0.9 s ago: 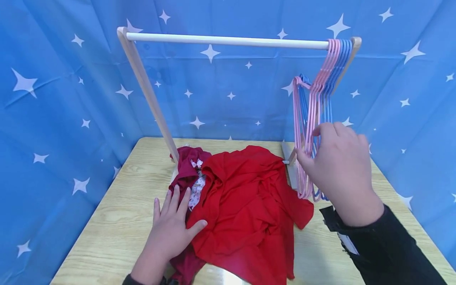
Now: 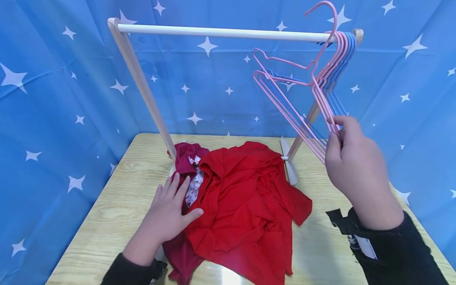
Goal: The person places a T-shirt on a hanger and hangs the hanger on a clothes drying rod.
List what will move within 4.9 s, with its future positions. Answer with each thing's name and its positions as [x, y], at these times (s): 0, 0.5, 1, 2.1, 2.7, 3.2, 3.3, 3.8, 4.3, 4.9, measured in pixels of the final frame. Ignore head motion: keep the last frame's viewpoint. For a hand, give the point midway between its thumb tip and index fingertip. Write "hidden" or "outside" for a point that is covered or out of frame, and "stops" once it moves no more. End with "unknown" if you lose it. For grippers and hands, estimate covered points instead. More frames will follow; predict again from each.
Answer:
pink wire hanger: [313, 85] [315, 96] [301, 132] [279, 153] [281, 156] [284, 157] [284, 157] [284, 156] [279, 159] [275, 162]
maroon printed T-shirt: [187, 178] [187, 178] [187, 178] [182, 198] [198, 183] [197, 186] stops
left hand: [195, 194] [190, 164] [189, 172] [193, 144] [219, 116] [212, 123] [212, 125] [204, 111] [206, 113] [207, 116]
right hand: [328, 129] [323, 157] [319, 184] [306, 197] [309, 198] [316, 203] [317, 205] [322, 208] [315, 212] [309, 212]

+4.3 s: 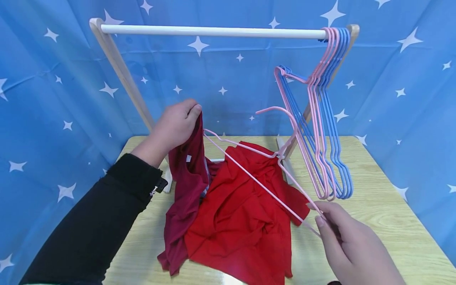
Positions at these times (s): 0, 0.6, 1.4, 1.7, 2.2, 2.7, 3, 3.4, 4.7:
pink wire hanger: [274, 159] [270, 163] [272, 157] [271, 154] [267, 151] [237, 133] [221, 111] [225, 113] [200, 106]
maroon printed T-shirt: [185, 188] [186, 189] [187, 192] [190, 192] [198, 193] [193, 190] [188, 186] [188, 188] [226, 188]
left hand: [198, 114] [199, 117] [198, 127] [207, 133] [240, 148] [218, 130] [203, 118] [208, 119] [187, 112]
right hand: [311, 214] [306, 215] [305, 208] [303, 206] [293, 201] [293, 209] [245, 227] [210, 198] [268, 163]

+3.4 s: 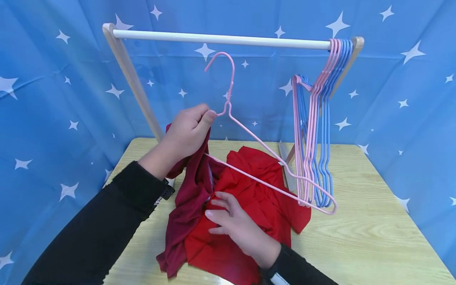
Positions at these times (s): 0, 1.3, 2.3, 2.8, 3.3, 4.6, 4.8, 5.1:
pink wire hanger: [229, 117] [205, 110] [200, 127] [198, 124] [217, 143] [233, 142] [226, 143] [207, 134]
maroon printed T-shirt: [190, 190] [229, 192] [232, 194] [236, 194] [231, 205] [241, 209] [238, 209] [228, 209]
left hand: [212, 123] [192, 116] [196, 121] [196, 119] [216, 137] [202, 127] [199, 127] [193, 122]
right hand: [211, 201] [270, 168] [268, 195] [286, 183] [252, 196] [250, 184] [244, 185] [233, 209]

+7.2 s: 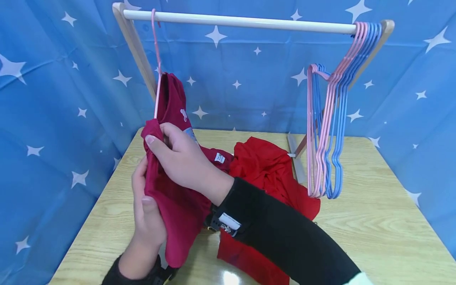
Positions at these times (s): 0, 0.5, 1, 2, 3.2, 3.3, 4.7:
pink wire hanger: [160, 78] [169, 78] stops
maroon printed T-shirt: [182, 194] [177, 146] [185, 162] stops
pink wire hanger: [329, 82] [329, 82] [329, 82] [329, 82] [332, 83] [331, 83] [319, 107]
left hand: [154, 170] [156, 184] [221, 220] [222, 197] [225, 202] [225, 202] [219, 198]
right hand: [148, 142] [156, 164] [192, 196] [263, 195] [338, 143] [340, 143] [325, 157]

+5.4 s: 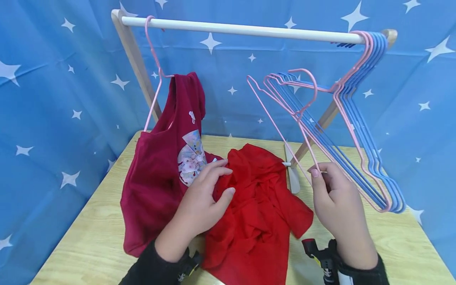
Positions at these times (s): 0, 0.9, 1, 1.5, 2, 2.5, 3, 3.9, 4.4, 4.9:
pink wire hanger: [296, 120] [293, 121] [290, 123] [277, 127] [280, 127] [282, 127] [284, 127] [289, 134] [290, 138] [290, 138]
bright red T-shirt: [253, 212] [253, 212] [253, 212] [253, 214] [253, 215] [252, 216] [253, 214] [252, 206] [249, 201] [249, 200]
left hand: [232, 180] [247, 184] [246, 184] [246, 186] [248, 179] [247, 181] [240, 140] [222, 108] [213, 100] [213, 99]
right hand: [308, 171] [308, 175] [306, 176] [297, 179] [299, 178] [300, 177] [302, 177] [312, 189] [315, 193] [315, 194]

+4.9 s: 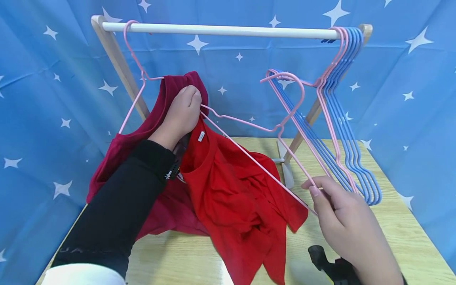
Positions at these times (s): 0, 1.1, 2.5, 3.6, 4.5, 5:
pink wire hanger: [276, 135] [266, 138] [259, 133] [240, 114] [237, 109] [219, 103]
bright red T-shirt: [238, 197] [240, 198] [244, 203] [236, 204] [243, 200] [253, 191]
left hand: [201, 100] [214, 105] [260, 131] [241, 105] [237, 98] [220, 93]
right hand: [303, 188] [292, 190] [278, 192] [240, 188] [248, 179] [249, 187]

